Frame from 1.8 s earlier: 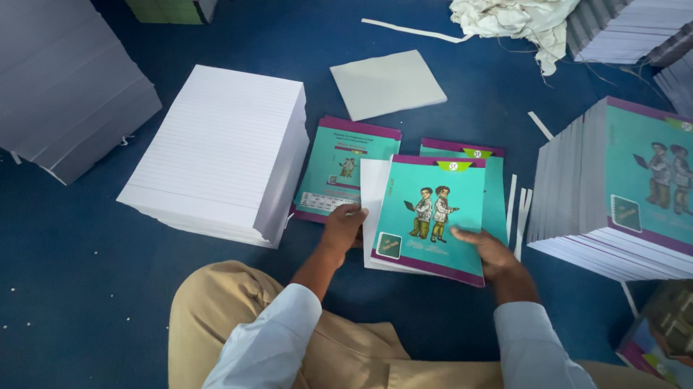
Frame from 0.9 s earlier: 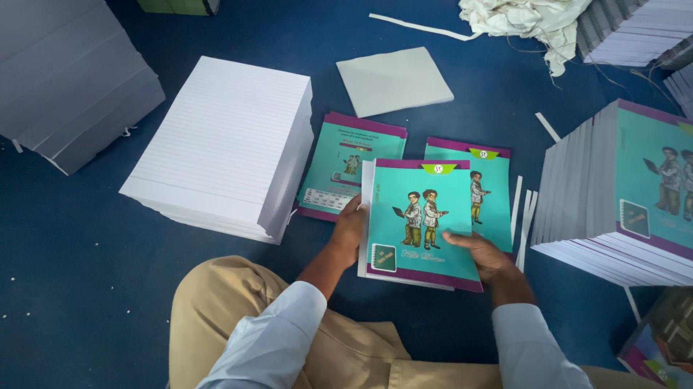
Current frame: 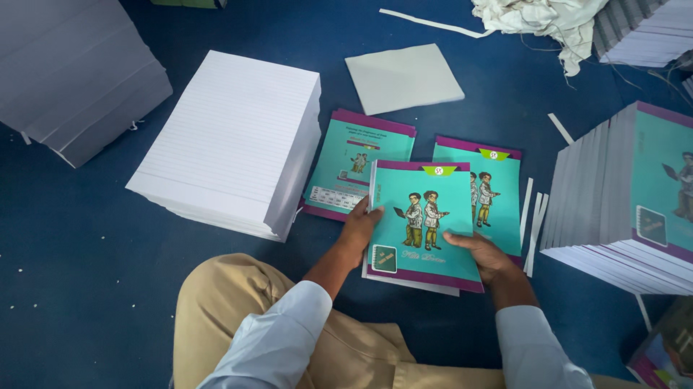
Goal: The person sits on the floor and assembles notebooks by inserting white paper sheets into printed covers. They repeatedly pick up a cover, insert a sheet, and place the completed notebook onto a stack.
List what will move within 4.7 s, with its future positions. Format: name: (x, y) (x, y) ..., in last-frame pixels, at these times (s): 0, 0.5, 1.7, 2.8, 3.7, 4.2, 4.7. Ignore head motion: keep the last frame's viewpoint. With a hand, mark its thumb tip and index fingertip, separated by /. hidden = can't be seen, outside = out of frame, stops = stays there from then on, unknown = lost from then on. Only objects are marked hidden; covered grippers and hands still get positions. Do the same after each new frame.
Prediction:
teal-covered notebook with white pages: (422, 225) (419, 225) (421, 209) (416, 218) stops
left hand: (382, 208)/(380, 194) (384, 208)/(382, 190) (383, 197)/(383, 179) (391, 198)/(386, 194) (391, 199)/(386, 197) (392, 202)/(388, 198) (388, 209)/(388, 203)
right hand: (443, 232)/(441, 225) (439, 231)/(438, 225) (455, 209)/(463, 211) (440, 220)/(461, 212) (438, 219)/(462, 212) (436, 221)/(459, 217) (453, 170)/(470, 166)

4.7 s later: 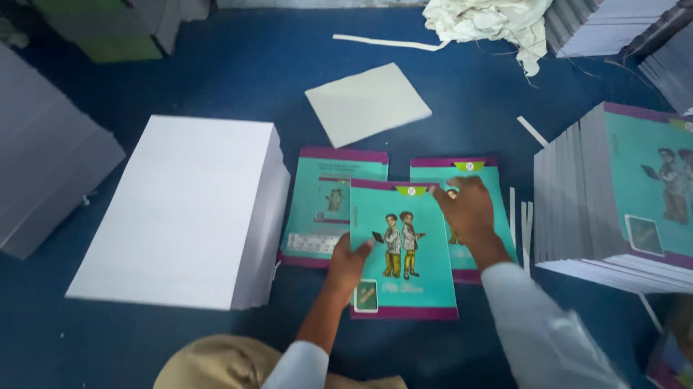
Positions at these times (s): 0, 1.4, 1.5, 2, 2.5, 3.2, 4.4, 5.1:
clear plastic sheet: (367, 104) (365, 104) (365, 103) (376, 93) (385, 131) (411, 232) (405, 249) (401, 248)
left hand: (373, 241)/(372, 234) (374, 256)/(369, 243) (373, 255)/(369, 244) (373, 255)/(370, 242) (373, 250)/(370, 241) (373, 240)/(374, 230) (364, 236)/(371, 230) (360, 233)/(368, 230)
right hand: (432, 191)/(449, 183) (381, 130)/(424, 102) (379, 129)/(424, 103) (390, 114)/(422, 93) (419, 121)/(441, 104) (453, 202)/(442, 186) (429, 242)/(431, 210) (423, 244)/(437, 214)

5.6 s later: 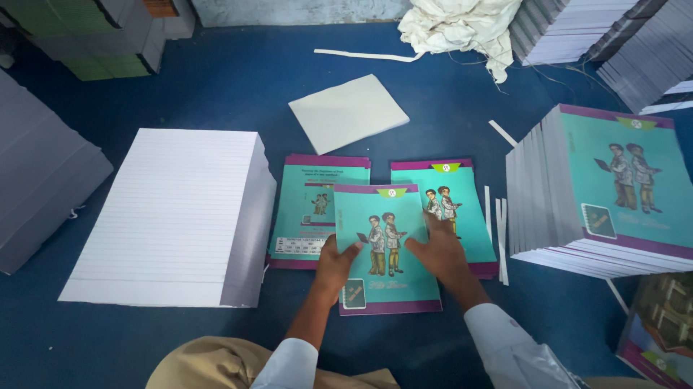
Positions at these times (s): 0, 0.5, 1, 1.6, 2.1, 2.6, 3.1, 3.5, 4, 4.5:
teal-covered notebook with white pages: (384, 247) (384, 246) (390, 226) (394, 186) (399, 194) stops
clear plastic sheet: (384, 247) (384, 245) (390, 225) (394, 189) (399, 196) stops
left hand: (361, 242)/(358, 234) (359, 240)/(357, 233) (364, 228)/(359, 214) (357, 205)/(346, 191) (360, 210)/(343, 187) (358, 208)/(347, 191) (362, 209)/(348, 192) (362, 212)/(352, 198) (362, 215)/(346, 196) (362, 214)/(345, 196)
right hand: (408, 242)/(426, 215) (409, 236)/(420, 235) (418, 223)/(417, 214) (420, 204)/(428, 182) (420, 211)/(434, 184) (419, 211)/(429, 190) (419, 210)/(429, 193) (419, 211)/(428, 193) (419, 211)/(438, 187) (420, 211)/(431, 190)

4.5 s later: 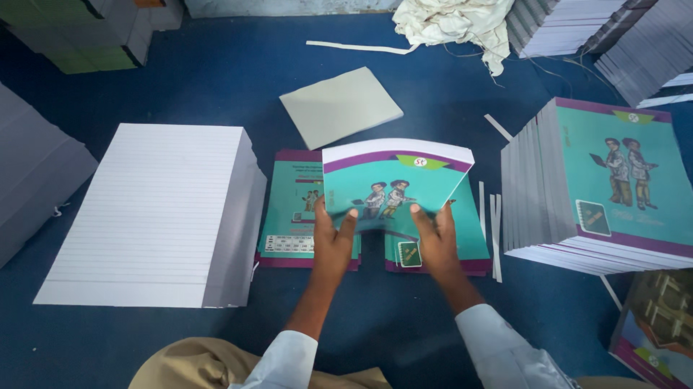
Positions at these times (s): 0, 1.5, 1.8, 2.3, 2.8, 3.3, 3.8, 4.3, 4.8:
teal-covered notebook with white pages: (392, 189) (391, 188) (388, 183) (380, 225) (384, 219) (430, 177) (555, 163) (617, 152) (611, 166)
clear plastic sheet: (392, 191) (391, 190) (388, 183) (380, 225) (384, 219) (430, 177) (555, 163) (617, 152) (611, 166)
left hand: (353, 211)/(336, 193) (350, 211)/(339, 195) (350, 202)/(338, 187) (350, 229)/(354, 223) (352, 223)/(355, 215) (390, 177)/(389, 173) (511, 154)/(501, 154) (571, 142)/(548, 141) (570, 159)/(546, 159)
right hand: (413, 208)/(424, 186) (411, 209)/(424, 186) (415, 199)/(419, 186) (405, 225)/(405, 222) (411, 218)/(409, 214) (464, 179)/(460, 176) (603, 167)/(595, 162) (665, 154)/(654, 158) (658, 169)/(649, 174)

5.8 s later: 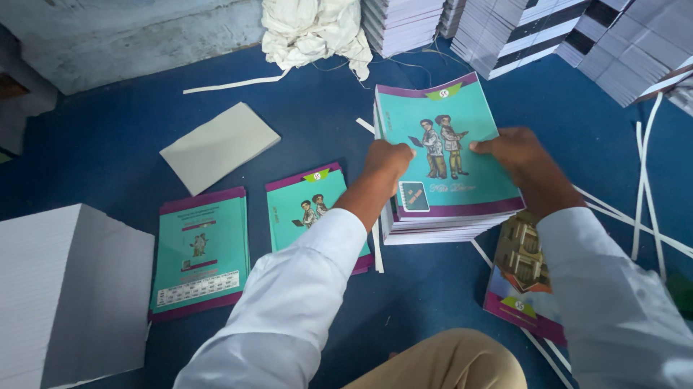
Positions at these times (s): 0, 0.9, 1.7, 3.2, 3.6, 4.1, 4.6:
left hand: (412, 151)/(401, 153) (399, 152)/(386, 157) (398, 151)/(392, 149) (398, 156)/(381, 151) (399, 155)/(384, 154) (398, 155)/(387, 156) (382, 150)/(377, 165)
right hand: (474, 146)/(471, 143) (474, 144)/(472, 142) (473, 144)/(471, 141) (464, 145)/(479, 154) (475, 148)/(471, 152) (471, 153)/(468, 153) (481, 130)/(496, 124)

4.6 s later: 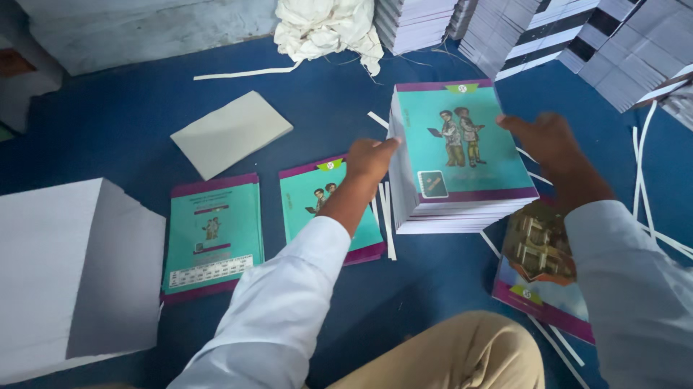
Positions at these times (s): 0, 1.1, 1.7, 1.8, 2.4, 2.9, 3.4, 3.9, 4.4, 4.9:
teal-covered notebook with white pages: (459, 138) (431, 153) stops
clear plastic sheet: (459, 138) (431, 153) stops
left hand: (397, 141)/(390, 156) (315, 189)/(314, 195) (307, 194)/(306, 200) (298, 196)/(297, 201) (255, 246)/(248, 240) (249, 258)/(247, 250) (231, 247)/(228, 244) (79, 225)/(73, 227) (119, 250)/(79, 246) (105, 250)/(85, 243)
right hand: (496, 124)/(508, 120) (414, 182)/(443, 126) (398, 170)/(433, 123) (383, 172)/(413, 127) (322, 237)/(328, 212) (333, 256)/(337, 236) stops

